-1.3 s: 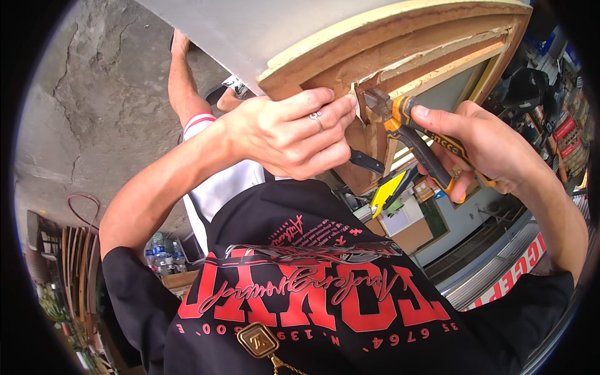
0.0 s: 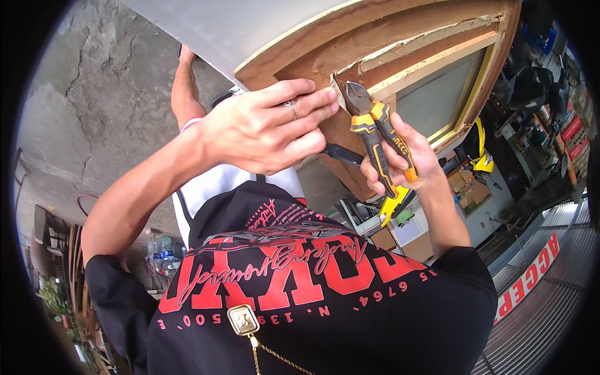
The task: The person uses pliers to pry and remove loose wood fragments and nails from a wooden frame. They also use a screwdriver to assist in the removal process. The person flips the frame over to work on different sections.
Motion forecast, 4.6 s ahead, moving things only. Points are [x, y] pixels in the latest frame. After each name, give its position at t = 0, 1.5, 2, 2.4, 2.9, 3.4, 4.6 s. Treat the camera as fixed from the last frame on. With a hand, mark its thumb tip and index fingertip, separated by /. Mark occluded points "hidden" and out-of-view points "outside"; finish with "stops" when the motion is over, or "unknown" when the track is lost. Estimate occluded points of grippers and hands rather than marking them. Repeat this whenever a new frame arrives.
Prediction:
yellow and black cutting pliers: [375, 133] [299, 181] [359, 171] [366, 129] [389, 123] [395, 122] [388, 129]
slim black-handled screwdriver: [341, 154] [328, 111] [307, 115] [319, 130] [330, 140] [338, 138] [337, 136]
left hand: [303, 134]/[289, 132] [311, 124]/[311, 120] [283, 123]/[284, 117] [286, 137]/[284, 133] [289, 134]/[283, 134] [294, 141]/[291, 131] [295, 140]/[298, 133]
right hand: [395, 111]/[409, 166] [312, 172]/[287, 179] [380, 186]/[338, 173] [388, 117]/[350, 139] [404, 104]/[384, 152] [400, 86]/[396, 151] [401, 106]/[381, 150]

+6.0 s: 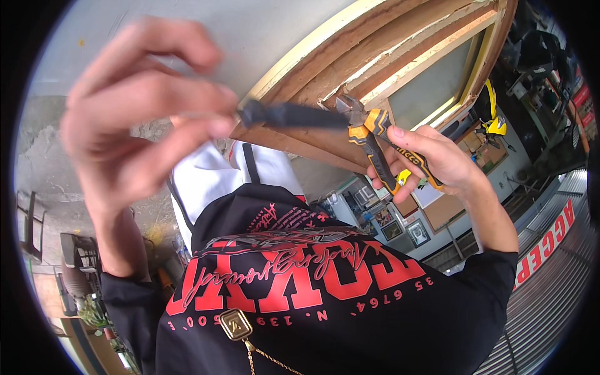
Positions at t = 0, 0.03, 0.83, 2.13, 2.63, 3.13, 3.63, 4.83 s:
yellow and black cutting pliers: [379, 139] [376, 139] [377, 138] [323, 146] [325, 141] [295, 141] [294, 195] [353, 170]
slim black-handled screwdriver: [277, 115] [248, 44] outside stops
left hand: [207, 113]/[206, 86] [183, 88]/[178, 57] [292, 96]/[322, 49] [273, 87]/[288, 34] [276, 85]/[291, 34] [275, 84]/[280, 36] [277, 167]/[269, 169] [386, 136]/[396, 133]
right hand: [393, 121]/[377, 169] [392, 122]/[376, 169] [389, 110]/[375, 164] [354, 129]/[348, 188] [350, 129]/[340, 186] [293, 172]/[304, 175] [295, 215]/[301, 201] [355, 166]/[350, 168]

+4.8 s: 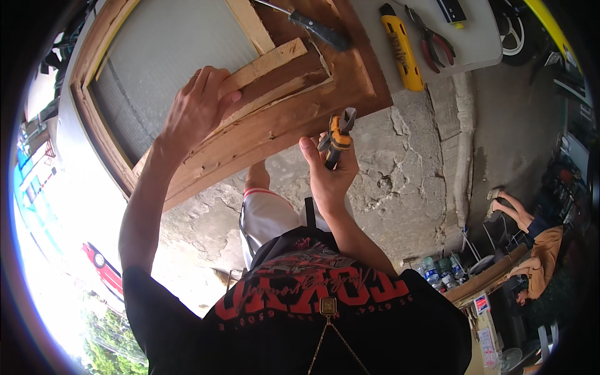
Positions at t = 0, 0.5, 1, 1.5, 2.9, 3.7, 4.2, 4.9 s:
yellow and black cutting pliers: [338, 139] [338, 141] [367, 128] [327, 32] [349, 33] [288, 155] [268, 200] [237, 107]
wooden frame with glass pane: [183, 66] [183, 66] [183, 66] [183, 66] [183, 66] [183, 66] [190, 61] [141, 54]
slim black-handled screwdriver: [129, 200] [129, 200] [129, 200] [129, 200] hidden [62, 97] [101, 22] [56, 86]
screwdriver with thick dark rounded handle: [307, 25] [307, 25] [307, 25] [307, 25] [307, 25] [112, 187] [105, 181] [105, 181]
left hand: [233, 93]/[227, 77] [231, 94]/[226, 78] [234, 102]/[225, 75] [233, 106]/[229, 86] [135, 183]/[121, 179] [68, 98]/[72, 102] [110, 27]/[99, 36] [70, 79]/[63, 93]
right hand: [302, 143]/[321, 144] [302, 142]/[320, 147] [337, 139]/[352, 135] [336, 47]/[348, 41] [317, 61]/[330, 63] [127, 190]/[127, 182] [247, 200]/[246, 198] [218, 122]/[219, 137]

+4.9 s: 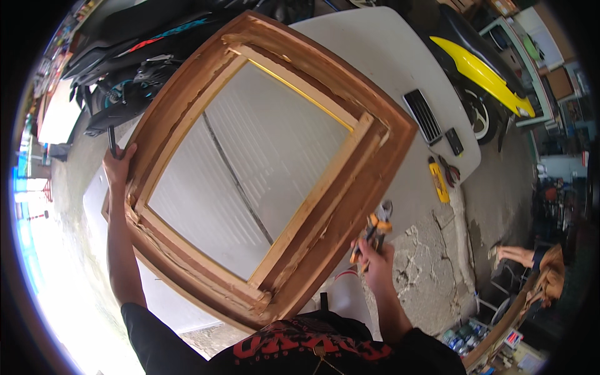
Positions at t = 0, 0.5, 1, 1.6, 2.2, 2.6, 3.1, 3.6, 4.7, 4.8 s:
yellow and black cutting pliers: [375, 230] [364, 91] [415, 149] [389, 257] [347, 278] [343, 267] [343, 260] [342, 260] [347, 256] [347, 255]
wooden frame with glass pane: [251, 167] [273, 180] [293, 207] [314, 215] stops
slim black-handled screwdriver: [112, 141] [160, 260] [176, 292] [174, 279] [191, 278] stops
left hand: [135, 146]/[121, 156] [179, 247]/[179, 265] [198, 280]/[199, 281] [188, 282]/[174, 282] [291, 288]/[278, 273] [296, 278]/[288, 270] [292, 285]/[285, 279] [292, 301]/[288, 297] [272, 291]/[271, 294] [264, 298]/[265, 301]
right hand: [362, 239]/[358, 249] [360, 93]/[373, 107] [421, 145]/[430, 168] [404, 251]/[414, 276] [358, 283]/[353, 293] [351, 274]/[346, 280] [348, 272]/[359, 282] [346, 275]/[353, 283] [350, 270]/[364, 277] [350, 270]/[364, 277]

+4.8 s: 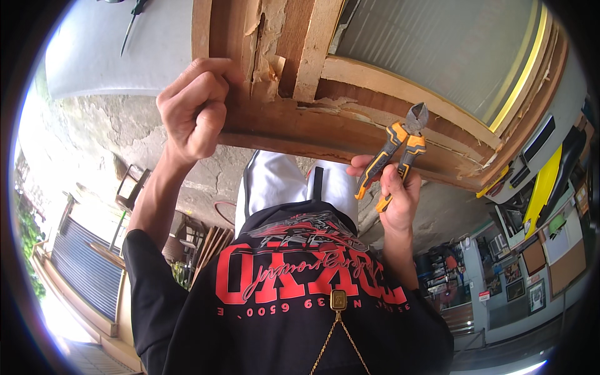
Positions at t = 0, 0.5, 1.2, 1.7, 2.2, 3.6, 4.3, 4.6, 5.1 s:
yellow and black cutting pliers: [403, 148] [402, 149] [402, 151] [411, 129] [404, 134] stops
left hand: [221, 99]/[217, 107] [256, 101]/[283, 81] [239, 99]/[266, 86] [235, 97]/[236, 90] [209, 100]/[208, 82] [244, 143]/[236, 141] [222, 102]/[214, 88] [222, 108]/[218, 101] [350, 72]/[347, 77]
right hand: [388, 169]/[385, 192] [393, 169]/[385, 191] [385, 167]/[381, 186] [383, 145]/[409, 157] [274, 114]/[272, 99] [255, 146]/[251, 144] [352, 205]/[364, 198] [420, 194]/[441, 194] [385, 206]/[396, 202]

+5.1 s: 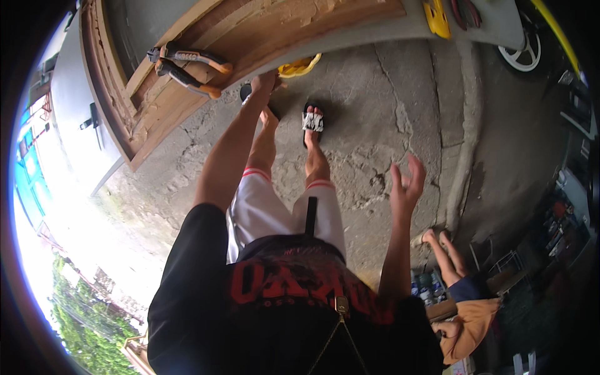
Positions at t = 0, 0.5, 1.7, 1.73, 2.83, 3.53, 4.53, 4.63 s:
yellow and black cutting pliers: [183, 67] [183, 67] [144, 151] [144, 151] [126, 153] [130, 153] [137, 152] [136, 150]
left hand: [273, 71]/[276, 77] [262, 80]/[262, 79] [159, 151]/[149, 136] [159, 151]/[149, 136] [138, 124]/[118, 116] [141, 126]/[120, 117] [137, 123]/[119, 115] [137, 123]/[119, 115]
right hand: [393, 166]/[408, 155] [240, 115]/[250, 94] [160, 139]/[156, 180] [160, 139]/[156, 181] [155, 146]/[120, 175] [157, 137]/[130, 177] [159, 131]/[146, 177] [149, 135]/[149, 180]

